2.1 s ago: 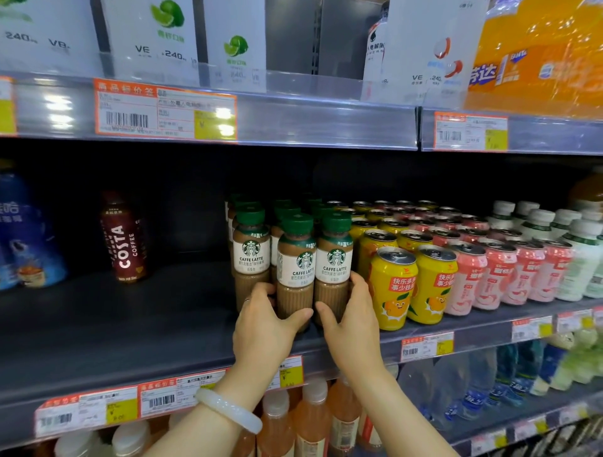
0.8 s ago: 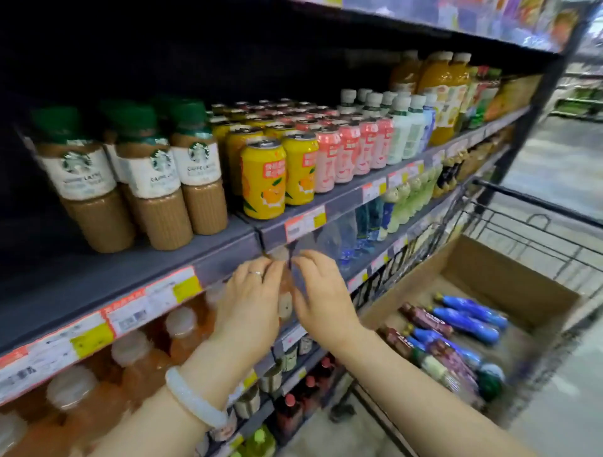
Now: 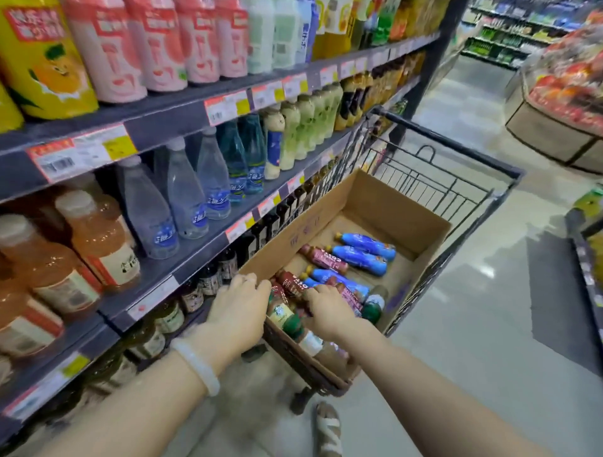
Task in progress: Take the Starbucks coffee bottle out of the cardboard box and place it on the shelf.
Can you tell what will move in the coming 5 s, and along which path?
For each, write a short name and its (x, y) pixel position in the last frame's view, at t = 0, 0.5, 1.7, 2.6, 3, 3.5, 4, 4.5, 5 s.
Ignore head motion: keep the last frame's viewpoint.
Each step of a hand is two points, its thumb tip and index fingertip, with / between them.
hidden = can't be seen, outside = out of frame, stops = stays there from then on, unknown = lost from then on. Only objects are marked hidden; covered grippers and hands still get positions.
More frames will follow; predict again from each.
Starbucks Caffe Latte bottle, white label: (316, 346) (308, 335) (276, 293) outside hidden hidden hidden hidden hidden
Starbucks Cheese Latte bottle, yellow label: (328, 313) (328, 313) (324, 310) (137, 335) outside hidden hidden hidden hidden
left hand: (258, 309)/(264, 284) (288, 304)/(277, 288) (295, 300)/(265, 300) (62, 414)/outside unknown
right hand: (304, 312)/(309, 297) (313, 351)/(306, 328) (319, 321)/(324, 303) (136, 360)/(127, 310) outside unknown

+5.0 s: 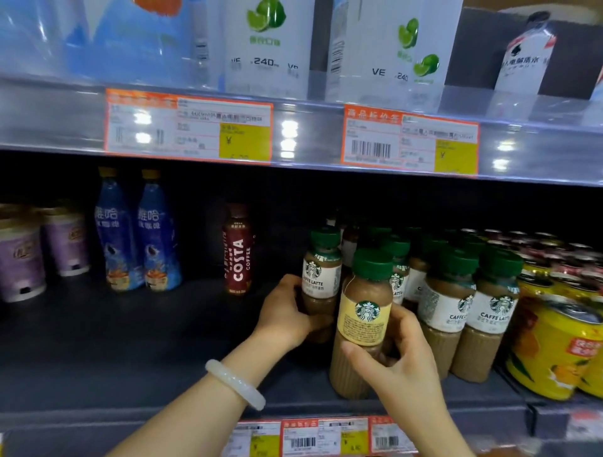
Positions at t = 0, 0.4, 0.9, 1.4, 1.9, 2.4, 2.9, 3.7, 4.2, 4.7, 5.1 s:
Starbucks Caffe Latte bottle, white label: (321, 283) (334, 272) (335, 271) (328, 265) stops
Starbucks Cheese Latte bottle, yellow label: (362, 323) (363, 321) (363, 319) (356, 312) (344, 297) (345, 296) (344, 301) (343, 297) stops
left hand: (331, 320)/(311, 286) (339, 302)/(322, 282) (340, 305)/(321, 281) (364, 343)/(352, 309) (357, 320)/(336, 290) (351, 337)/(329, 299) (341, 342)/(321, 303) (343, 336)/(323, 291) (352, 334)/(327, 293) (352, 331)/(331, 298) (350, 330)/(329, 298)
right hand: (340, 349)/(366, 304) (335, 352)/(365, 307) (336, 349)/(370, 308) (340, 350)/(367, 303) (343, 353)/(359, 322) (341, 351)/(355, 316) (354, 351)/(357, 308) (362, 353)/(361, 322) (358, 355)/(356, 310) (354, 350)/(356, 309) (353, 351)/(356, 307)

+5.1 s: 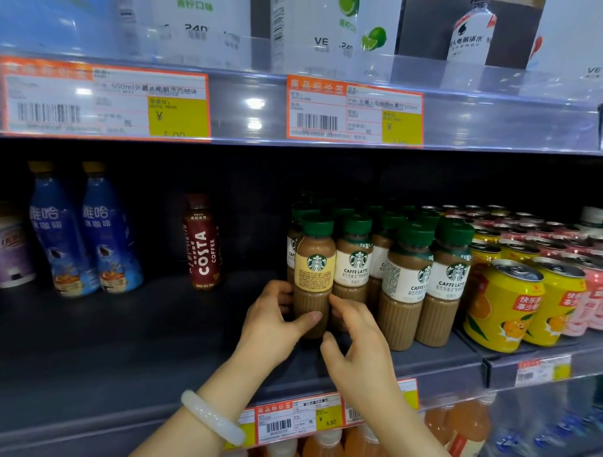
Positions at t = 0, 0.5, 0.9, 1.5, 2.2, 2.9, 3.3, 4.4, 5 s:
left hand: (320, 311)/(298, 283) (325, 315)/(295, 278) (330, 318)/(297, 272) (324, 318)/(301, 282) (319, 313)/(290, 270) outside outside outside outside
right hand: (323, 332)/(324, 288) (334, 333)/(327, 293) (332, 334)/(326, 296) (325, 329)/(328, 285) (327, 328)/(327, 286) outside outside outside outside

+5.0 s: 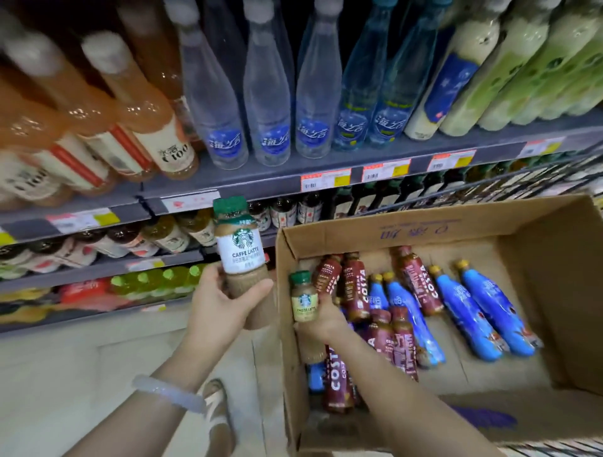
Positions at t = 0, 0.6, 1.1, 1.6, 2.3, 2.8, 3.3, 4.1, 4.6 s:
Starbucks Caffe Latte bottle, white label: (243, 262) (156, 207) outside hidden hidden hidden hidden outside outside
Starbucks Cheese Latte bottle, yellow label: (306, 316) (223, 246) outside hidden hidden hidden hidden hidden hidden
left hand: (269, 281)/(243, 258) (151, 240)/(113, 205) unknown
right hand: (293, 326)/(313, 302) (196, 266)/(223, 228) unknown

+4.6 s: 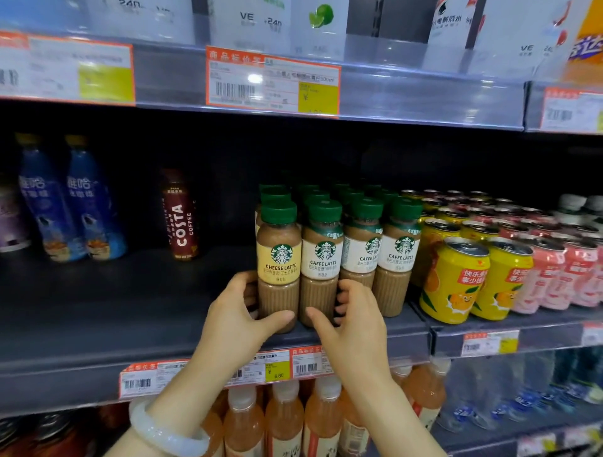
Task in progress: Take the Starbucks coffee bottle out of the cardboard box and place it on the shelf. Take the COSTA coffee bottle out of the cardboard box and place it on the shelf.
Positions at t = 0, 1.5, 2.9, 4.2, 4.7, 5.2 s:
left hand: (293, 311)/(268, 268) (324, 312)/(245, 246) (290, 311)/(252, 274) outside outside outside
right hand: (308, 304)/(333, 278) (359, 311)/(419, 266) (313, 351)/(315, 313) outside outside outside

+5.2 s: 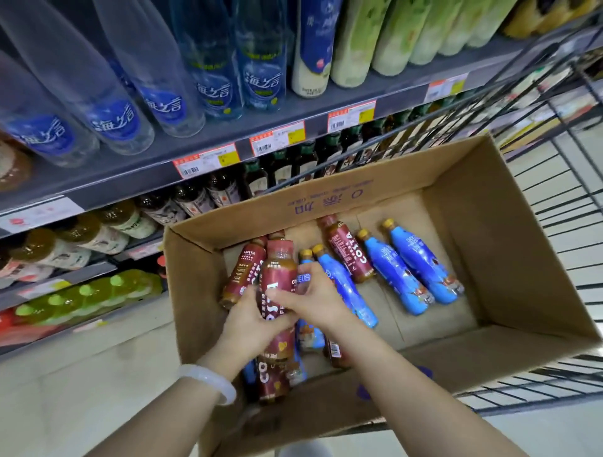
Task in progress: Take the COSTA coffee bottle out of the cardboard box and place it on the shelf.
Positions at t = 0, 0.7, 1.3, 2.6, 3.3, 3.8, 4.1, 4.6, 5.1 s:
dark red COSTA coffee bottle: (279, 297) (244, 309) outside hidden hidden hidden hidden hidden hidden
dark red COSTA coffee bottle: (338, 347) (335, 321) outside hidden hidden hidden hidden hidden hidden
left hand: (305, 318)/(276, 289) (269, 320)/(237, 297) outside unknown
right hand: (267, 291)/(290, 274) (322, 325)/(341, 317) outside/(5, 387) unknown

